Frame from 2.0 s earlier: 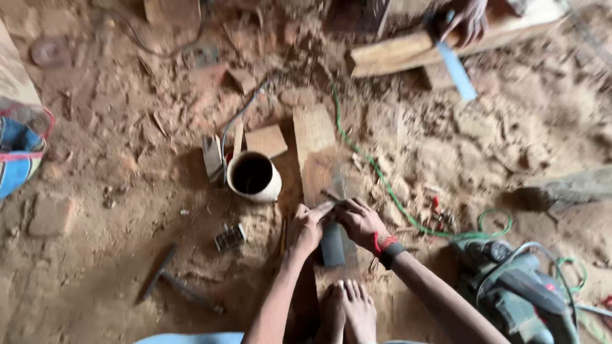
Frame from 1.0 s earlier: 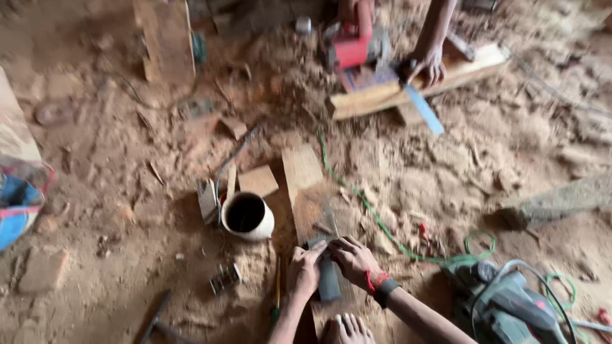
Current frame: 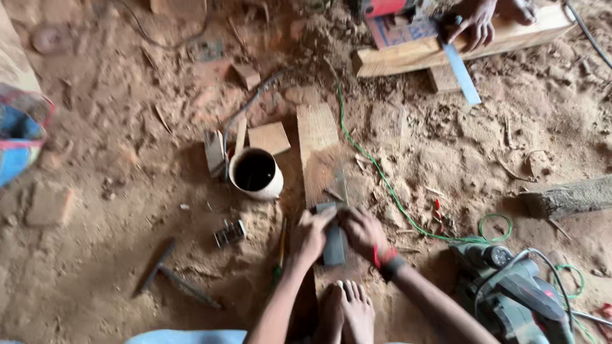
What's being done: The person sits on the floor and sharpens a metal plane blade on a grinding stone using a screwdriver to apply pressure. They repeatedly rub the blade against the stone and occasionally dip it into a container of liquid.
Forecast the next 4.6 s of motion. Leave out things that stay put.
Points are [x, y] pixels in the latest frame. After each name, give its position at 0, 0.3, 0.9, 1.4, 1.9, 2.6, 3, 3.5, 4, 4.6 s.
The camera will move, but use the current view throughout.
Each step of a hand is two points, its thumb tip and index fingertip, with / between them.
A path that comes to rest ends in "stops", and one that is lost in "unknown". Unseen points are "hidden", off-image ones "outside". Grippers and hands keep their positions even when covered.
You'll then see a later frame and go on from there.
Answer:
metal planer blade in sharpening holder: [334, 213] [334, 274] [334, 275] [334, 277] [334, 281] [352, 237] [352, 269] [350, 263] [347, 260] [309, 254]
left hand: [317, 223]/[329, 218] [320, 257]/[335, 262] [316, 262]/[330, 254] [319, 263]/[331, 257] [320, 256]/[330, 245] [310, 250]/[301, 233] [350, 299]/[339, 264] [332, 277]/[336, 259] [335, 288]/[318, 259] [293, 271]/[295, 262]
right hand: [347, 232]/[342, 224] [344, 270]/[338, 259] [345, 271]/[340, 262] [345, 269]/[338, 261] [342, 279]/[335, 268] [364, 242]/[353, 232] [369, 273]/[349, 261] [368, 266]/[346, 255] [361, 270]/[341, 251] [340, 297]/[320, 267]

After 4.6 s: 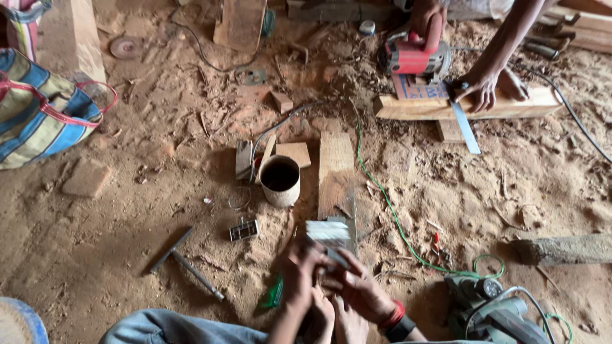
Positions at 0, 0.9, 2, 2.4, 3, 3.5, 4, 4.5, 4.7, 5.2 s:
metal planer blade in sharpening holder: [328, 237] hidden hidden [289, 162] [337, 230] [342, 245] [360, 245] [364, 243] stops
left hand: [314, 247]/[314, 244] [278, 178]/[279, 161] [282, 182]/[283, 172] [288, 174]/[287, 159] [342, 237]/[332, 218] [341, 251]/[328, 243] [360, 252]/[358, 236] [363, 251]/[363, 235] [364, 251]/[362, 238] [364, 251]/[361, 241]
right hand: [352, 277]/[335, 253] [352, 271]/[323, 264] [358, 271]/[331, 263] [361, 272]/[334, 263] [361, 276]/[334, 274] [372, 273]/[360, 273] [374, 270]/[372, 247] [376, 267]/[380, 244] stops

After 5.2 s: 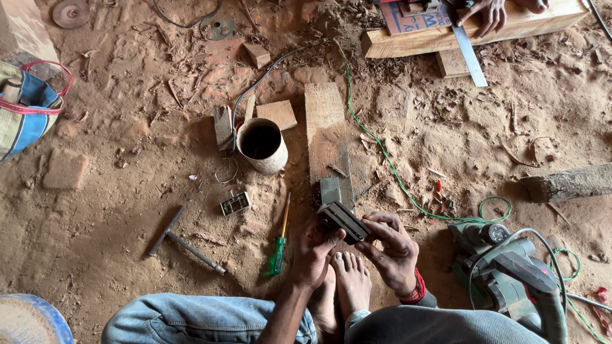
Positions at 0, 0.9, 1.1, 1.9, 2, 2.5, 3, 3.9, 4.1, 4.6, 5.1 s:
metal planer blade in sharpening holder: [344, 223] [343, 231] [343, 237] [341, 233] [340, 228] [343, 212] [332, 216] [335, 196] [331, 229] stops
left hand: [343, 233]/[341, 221] [345, 243]/[343, 220] [344, 246]/[340, 226] [341, 247]/[321, 228] [338, 244]/[320, 225] [328, 213]/[332, 208] [328, 222]/[327, 210] [319, 190]/[327, 191] [317, 214]/[323, 209] [328, 224]/[326, 217] [327, 219]/[331, 214]
right hand: [360, 245]/[366, 222] [361, 238]/[362, 231] [358, 241]/[356, 233] [353, 244]/[350, 237] [354, 241]/[351, 233] [354, 224]/[354, 204] [342, 221]/[339, 210] [339, 200]/[335, 194] [342, 223]/[333, 212] [340, 223]/[331, 214] [341, 227]/[330, 218]

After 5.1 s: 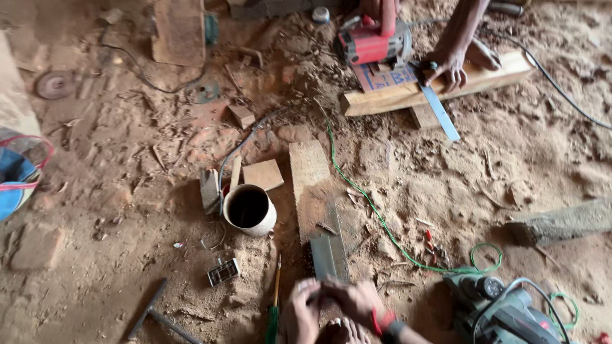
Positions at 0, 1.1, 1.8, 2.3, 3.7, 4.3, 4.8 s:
metal planer blade in sharpening holder: [322, 293] [327, 265] [325, 261] [328, 259] [329, 242] [332, 270] [336, 281]
left hand: [316, 279]/[321, 272] [325, 263]/[320, 256] [321, 262]/[316, 255] [318, 255]/[317, 249] [322, 245]/[323, 239] [326, 262]/[320, 249] [329, 275]/[325, 267]
right hand: [331, 288]/[320, 279] [332, 270]/[327, 265] [332, 269]/[325, 258] [334, 266]/[326, 257] [341, 246]/[333, 238] [341, 269]/[332, 257] [341, 280]/[332, 271]

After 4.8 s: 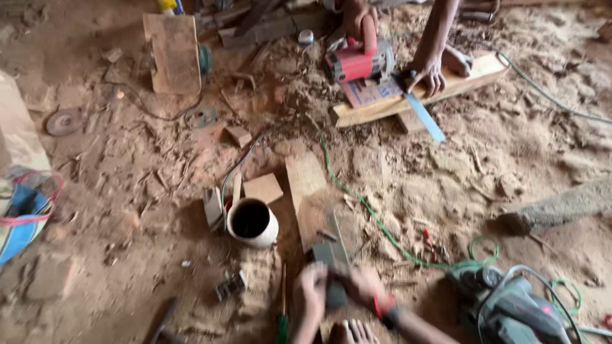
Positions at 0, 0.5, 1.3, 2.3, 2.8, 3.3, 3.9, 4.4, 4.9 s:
metal planer blade in sharpening holder: [334, 277] [333, 299] [325, 245] [323, 250] [327, 252] [325, 247] [339, 248] [346, 257] [354, 265]
left hand: [326, 272]/[322, 265] [322, 278]/[322, 271] [321, 249]/[320, 240] [320, 253]/[317, 246] [322, 252]/[321, 245] [313, 245]/[320, 241] [322, 255]/[325, 247] [366, 297]/[374, 285] [340, 269]/[344, 262]
right hand: [338, 277]/[329, 268] [343, 287]/[331, 274] [335, 250]/[327, 241] [330, 254]/[326, 247] [335, 253]/[329, 247] [333, 246]/[327, 242] [334, 257]/[333, 254] [294, 265]/[297, 268] [358, 273]/[353, 266]

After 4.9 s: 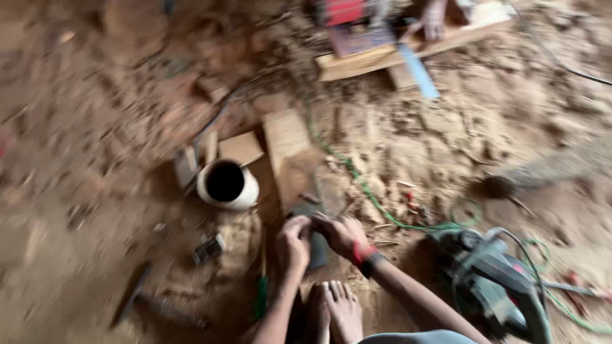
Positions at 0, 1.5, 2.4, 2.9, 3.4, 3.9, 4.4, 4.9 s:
metal planer blade in sharpening holder: [312, 226] hidden [280, 222] [280, 224] [273, 227] [273, 223] [275, 229] [276, 229]
left hand: [299, 231]/[303, 224] [365, 144]/[374, 137] [263, 229]/[276, 222] [274, 238]/[283, 228] [266, 234]/[272, 224] [267, 237]/[277, 225] [266, 239]/[272, 237] [261, 241]/[274, 232]

